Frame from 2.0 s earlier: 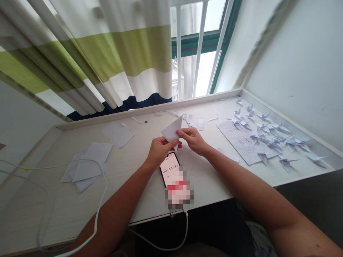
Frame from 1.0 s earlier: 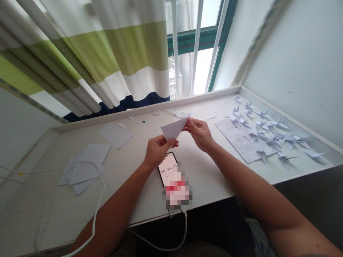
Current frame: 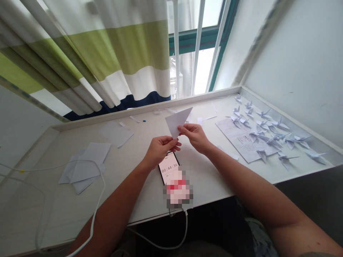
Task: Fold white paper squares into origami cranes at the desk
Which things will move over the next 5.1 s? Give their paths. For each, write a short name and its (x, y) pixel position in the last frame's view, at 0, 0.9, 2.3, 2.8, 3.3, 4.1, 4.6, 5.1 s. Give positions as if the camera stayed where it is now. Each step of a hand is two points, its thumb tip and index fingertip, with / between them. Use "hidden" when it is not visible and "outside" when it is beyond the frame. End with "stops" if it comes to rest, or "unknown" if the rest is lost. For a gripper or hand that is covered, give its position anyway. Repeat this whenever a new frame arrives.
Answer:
white folded origami paper: (176, 121) (177, 121) (180, 130) (179, 137) (174, 144) (170, 136) stops
left hand: (181, 139)/(180, 141) (181, 137)/(181, 142) (173, 142)/(169, 149) (172, 139)/(173, 140) (173, 135)/(172, 136) (168, 131)/(165, 129) stops
right hand: (178, 127)/(177, 133) (179, 126)/(178, 133) (194, 112)/(189, 114) (180, 130)/(180, 129) (175, 134)/(175, 136) (178, 131)/(178, 129) (179, 129)/(179, 127) (180, 128)/(179, 127)

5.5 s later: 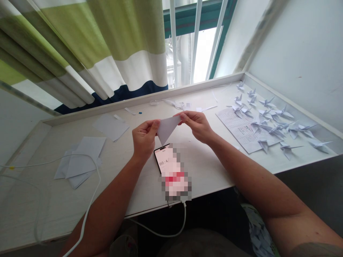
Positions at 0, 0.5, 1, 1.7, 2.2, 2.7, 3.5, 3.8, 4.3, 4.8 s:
white folded origami paper: (167, 128) (167, 128) (173, 130) (176, 126) (176, 123) (176, 124) (179, 127) (180, 127) (180, 130) (181, 131)
left hand: (160, 119)/(160, 121) (160, 120)/(161, 123) (165, 122)/(166, 125) (173, 127)/(172, 129) (171, 124)/(172, 128) (174, 128)/(175, 134) (177, 132)/(176, 136) (176, 131)/(175, 136) (176, 132)/(175, 137) (177, 130)/(176, 131)
right hand: (179, 114)/(173, 118) (174, 122)/(172, 123) (180, 112)/(179, 119) (177, 117)/(178, 126) (175, 119)/(177, 127) (175, 121)/(180, 129) (180, 115)/(178, 118) (181, 114)/(181, 116) (183, 111)/(181, 113) (180, 112)/(179, 115)

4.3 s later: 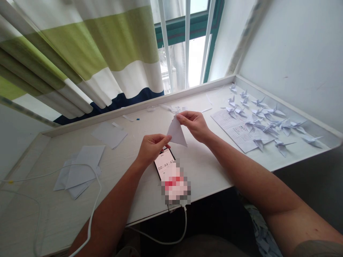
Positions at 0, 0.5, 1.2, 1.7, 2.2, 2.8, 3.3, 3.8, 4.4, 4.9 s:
white folded origami paper: (176, 133) (177, 135) (177, 138) (174, 134) (172, 132) (171, 131) (165, 127) (162, 128) (157, 127) (153, 125)
left hand: (172, 136)/(172, 141) (173, 134)/(172, 136) (174, 135)/(174, 137) (171, 133)/(171, 135) (168, 131)/(170, 134) (168, 129)/(169, 133) (162, 126)/(163, 130) (160, 127)/(160, 131) (152, 126)/(153, 130) (148, 127)/(150, 130)
right hand: (177, 115)/(176, 118) (174, 117)/(174, 119) (175, 115)/(174, 122) (172, 120)/(179, 130) (171, 123)/(177, 133) (170, 125)/(178, 135) (169, 129)/(178, 141) (170, 129)/(181, 140) (171, 125)/(180, 135) (170, 125)/(172, 135)

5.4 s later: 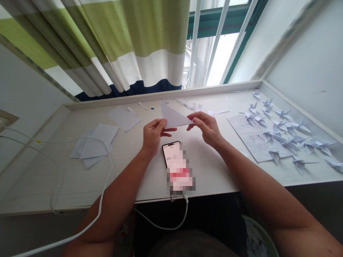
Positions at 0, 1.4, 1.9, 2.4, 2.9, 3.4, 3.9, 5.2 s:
white folded origami paper: (173, 118) (180, 127) (181, 120) (183, 121) (180, 120) (182, 122) (182, 127) (179, 123)
left hand: (168, 119)/(168, 122) (175, 123)/(172, 124) (179, 125)/(177, 126) (184, 133)/(180, 127) (180, 128)/(175, 125) (172, 119)/(177, 126) (182, 130)/(183, 128) (174, 121)/(173, 124)
right hand: (192, 119)/(187, 120) (188, 121)/(192, 130) (191, 114)/(194, 120) (190, 116)/(192, 111) (191, 117)/(188, 114) (195, 117)/(195, 119) (192, 118)/(191, 120) (189, 119)/(189, 119)

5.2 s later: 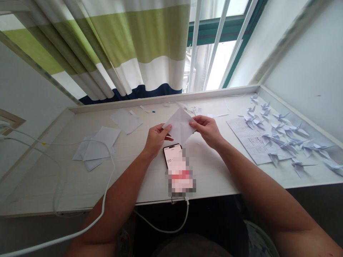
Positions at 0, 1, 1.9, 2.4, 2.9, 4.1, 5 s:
white folded origami paper: (180, 126) (182, 133) (178, 142) (180, 146) (182, 148) (185, 146) (185, 145)
left hand: (174, 125)/(174, 127) (176, 129)/(173, 125) (177, 126)/(175, 126) (183, 133)/(181, 135) (183, 135)/(182, 137) (186, 137)/(184, 139) (187, 136)/(182, 137)
right hand: (189, 122)/(190, 122) (195, 125)/(194, 129) (180, 140)/(178, 140) (182, 131)/(182, 134) (182, 133)/(182, 133) (184, 129)/(186, 133) (183, 132)/(185, 137)

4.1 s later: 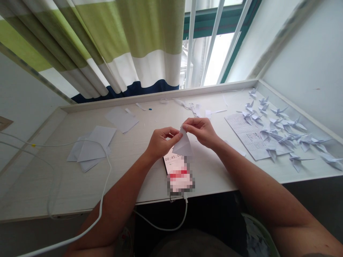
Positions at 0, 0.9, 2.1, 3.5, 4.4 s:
white folded origami paper: (183, 144) (182, 142) (180, 139) (179, 132) (175, 130)
left hand: (184, 134)/(182, 136) (184, 133)/(180, 135) (182, 132)/(179, 133) (180, 129)/(179, 131) (175, 124)/(173, 128)

